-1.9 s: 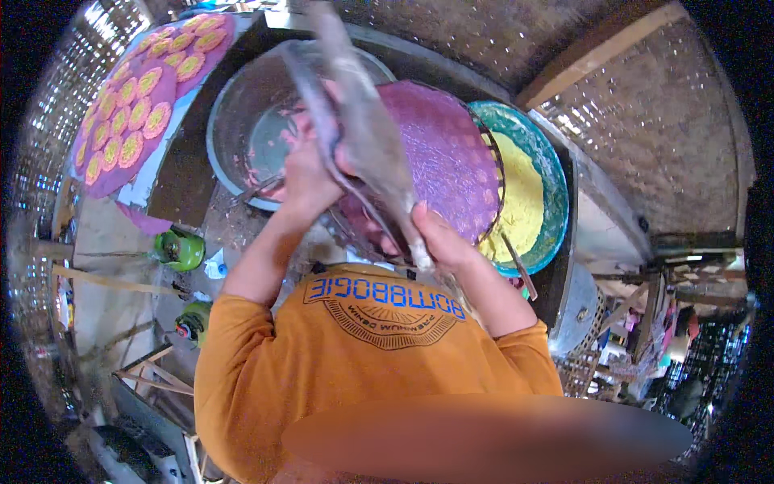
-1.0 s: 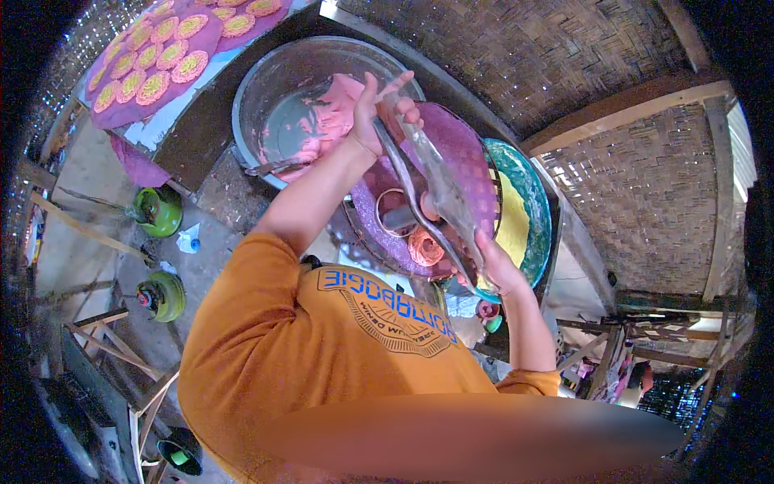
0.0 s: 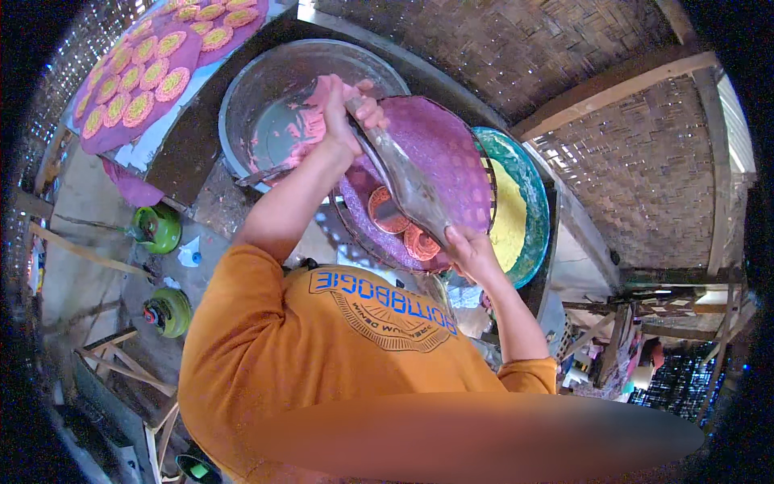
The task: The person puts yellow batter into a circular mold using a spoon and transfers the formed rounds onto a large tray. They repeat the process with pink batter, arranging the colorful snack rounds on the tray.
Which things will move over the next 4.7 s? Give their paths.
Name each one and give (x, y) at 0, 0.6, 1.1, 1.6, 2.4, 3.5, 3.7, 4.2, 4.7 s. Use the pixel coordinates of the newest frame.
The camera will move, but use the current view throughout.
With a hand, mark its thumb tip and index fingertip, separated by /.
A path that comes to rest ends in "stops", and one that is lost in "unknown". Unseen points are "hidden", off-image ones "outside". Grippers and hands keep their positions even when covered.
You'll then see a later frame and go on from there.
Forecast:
wooden press handle with metal barrel: (397, 200) (333, 167) (251, 192) (261, 190) (230, 193) (307, 195) (325, 196) (386, 215) (212, 159)
wooden press handle with white plunger: (411, 191) (355, 146) (206, 165) (217, 160) (192, 168) (262, 170) (359, 175) (468, 277) (461, 192)
thin white ring mold: (389, 209) (389, 209) (389, 210) (392, 211) (377, 168) stops
left hand: (329, 74)/(372, 81) (357, 145)/(358, 130) (245, 128)/(244, 143) (247, 128)/(255, 127) (215, 142)/(226, 134) (287, 208)/(278, 179) (342, 206)/(327, 185) (347, 234)/(339, 221) (225, 175)/(217, 121)
right hand: (449, 230)/(446, 243) (421, 205)/(422, 191) (416, 208)/(420, 211) (419, 207)/(425, 208) (404, 165)/(409, 166) (447, 400)/(518, 355) (443, 210)/(498, 110) (416, 291)/(438, 263) (594, 177)/(648, 169)

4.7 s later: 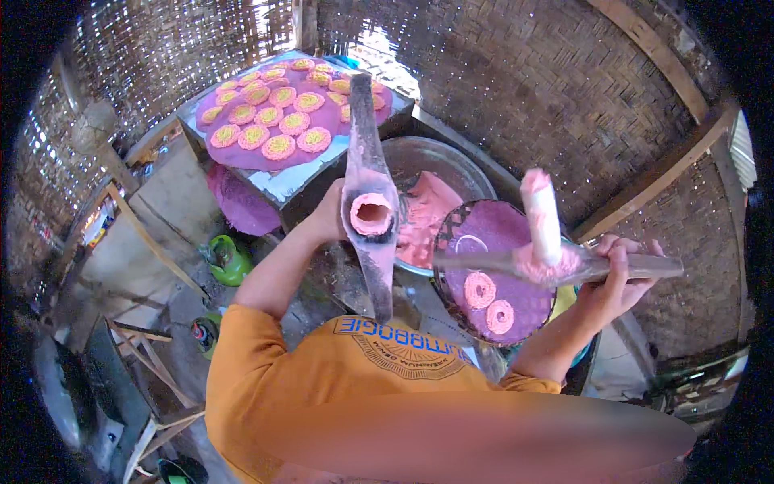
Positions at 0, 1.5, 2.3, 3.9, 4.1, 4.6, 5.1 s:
wooden press handle with metal barrel: (370, 213) (251, 167) (250, 172) (372, 193) (369, 193) (354, 172) (370, 190)
wooden press handle with white plunger: (547, 263) (316, 193) (313, 202) (350, 208) (347, 208) (359, 200) (350, 209)
wooden-handled pink batter spatula: hidden (396, 253) (420, 276) (427, 170) (420, 168) (434, 139) (415, 173)
left hand: (377, 228)/(382, 187) (263, 184)/(272, 172) (263, 181)/(269, 177) (370, 193)/(369, 173) (369, 193)/(370, 171) (357, 176)/(355, 161) (365, 187)/(364, 172)
right hand: (619, 247)/(653, 239) (391, 243)/(396, 249) (414, 272)/(417, 273) (407, 182)/(413, 167) (397, 181)/(400, 173) (448, 162)/(455, 146) (388, 184)/(390, 176)

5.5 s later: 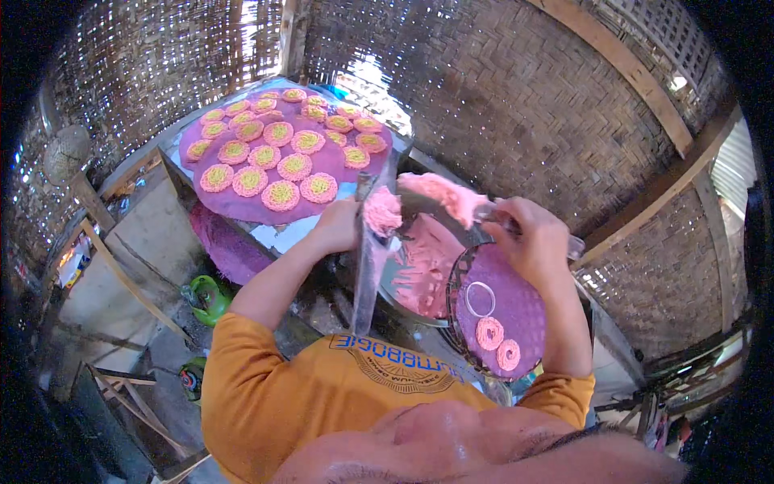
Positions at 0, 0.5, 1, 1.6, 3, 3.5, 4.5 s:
wooden press handle with metal barrel: (376, 230) (393, 245) (359, 204) (402, 216) (173, 236) (268, 202) (455, 300)
wooden press handle with white plunger: (381, 250) (369, 271) (376, 245) (417, 239) (243, 264) (357, 264) (513, 289)
wooden-handled pink batter spatula: (484, 211) (465, 239) (500, 209) (453, 209) (405, 301) hidden hidden
left hand: (373, 226)/(368, 210) (383, 243)/(379, 228) (379, 216)/(382, 199) (399, 206)/(397, 190) (182, 248)/(188, 235) (305, 220)/(315, 193) (470, 328)/(463, 298)
right hand: (488, 230)/(499, 215) (433, 250)/(443, 232) (498, 232)/(505, 223) (458, 230)/(469, 222) (413, 298)/(415, 286) (401, 245)/(348, 265) (484, 348)/(524, 302)

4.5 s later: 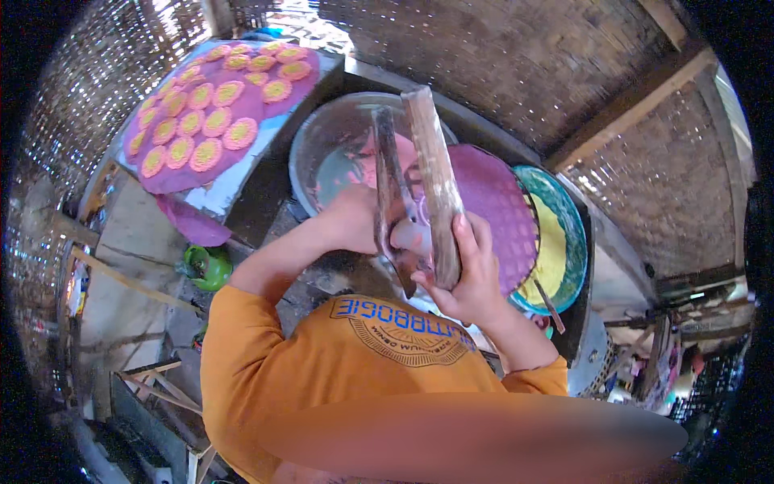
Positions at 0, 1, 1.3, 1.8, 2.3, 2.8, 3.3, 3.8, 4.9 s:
wooden press handle with metal barrel: (389, 218) (409, 154) (386, 148) (392, 148) (430, 171) (468, 197) (455, 209) (461, 192) (381, 169)
wooden press handle with white plunger: (440, 200) (423, 141) (399, 135) (415, 131) (494, 147) (513, 177) (494, 193) (489, 180) (393, 141)
left hand: (410, 249)/(400, 214) (404, 68)/(403, 66) (389, 68)/(360, 57) (338, 58)/(370, 81) (369, 43)/(461, 27) (457, 86)/(478, 80) (417, 96)/(441, 105) (419, 89)/(435, 102) (401, 154)/(399, 141)
right hand: (418, 276)/(449, 217) (426, 209)/(436, 143) (406, 197)/(410, 154) (422, 180)/(411, 177) (521, 210)/(450, 200) (543, 221)/(489, 230) (519, 236)/(492, 246) (509, 220)/(499, 207) (432, 231)/(428, 194)

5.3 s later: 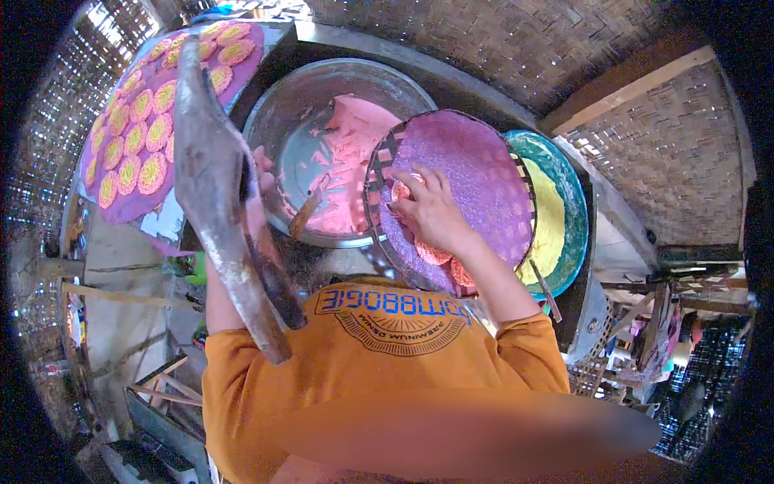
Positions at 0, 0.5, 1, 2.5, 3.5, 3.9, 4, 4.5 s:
wooden press handle with metal barrel: (254, 212) (249, 214) (243, 208) (225, 203) (235, 202) (231, 200) (226, 208) (216, 204)
wooden press handle with white plunger: (209, 181) (207, 185) (204, 186) (188, 188) (199, 186) (197, 185) (190, 194) (183, 190)
left hand: (236, 155)/(248, 149) (217, 160)/(240, 163) (229, 171)/(246, 168) (227, 190)/(225, 189) (227, 190)/(235, 192) (218, 189)/(231, 192) (212, 192)/(225, 196) (204, 191)/(219, 196)
right hand: (410, 218)/(399, 205) (403, 206)/(408, 198) (368, 172)/(364, 157) (432, 175)/(439, 175) (438, 171)/(439, 163) (372, 147)/(363, 127) (384, 152)/(374, 130) (435, 188)/(442, 187)

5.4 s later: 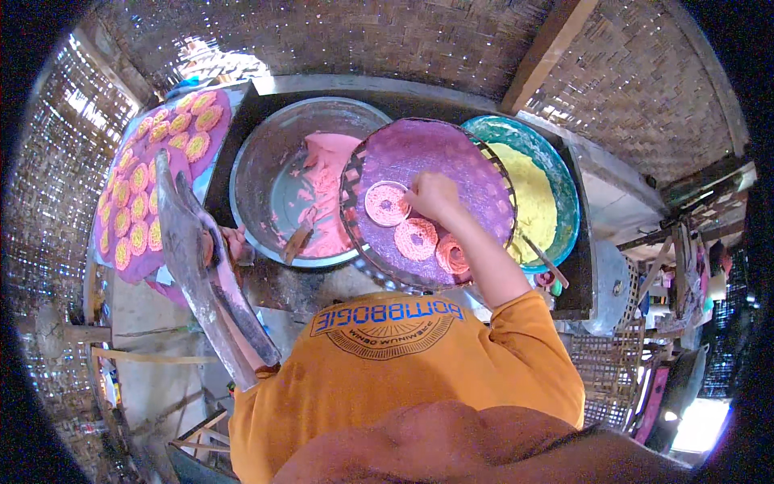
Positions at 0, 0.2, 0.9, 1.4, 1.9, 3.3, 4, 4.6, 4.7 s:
wooden press handle with metal barrel: (215, 250) (214, 253) (205, 270) (217, 283) (227, 292) (313, 225) (444, 239) (429, 229) (432, 225)
wooden press handle with white plunger: (184, 242) (182, 243) (171, 265) (179, 270) (188, 285) (345, 212) (473, 217) (446, 211) (450, 209)
thin white ring mold: (387, 203) (383, 202) (476, 204) (480, 221) (425, 246) stops
left hand: (198, 248)/(210, 251) (196, 250)/(206, 254) (192, 265)/(203, 270) (203, 281)/(212, 288) (214, 295)/(222, 296) (335, 225)/(325, 209) (353, 114)/(402, 106) (335, 121)/(370, 114) (337, 118)/(372, 112)
right hand: (408, 195)/(417, 193) (406, 196)/(415, 193) (495, 206)/(501, 209) (500, 229)/(507, 230) (477, 282)/(483, 271) (434, 275)/(407, 242) (512, 235)/(482, 257) (483, 230)/(476, 252) (484, 226)/(479, 247)

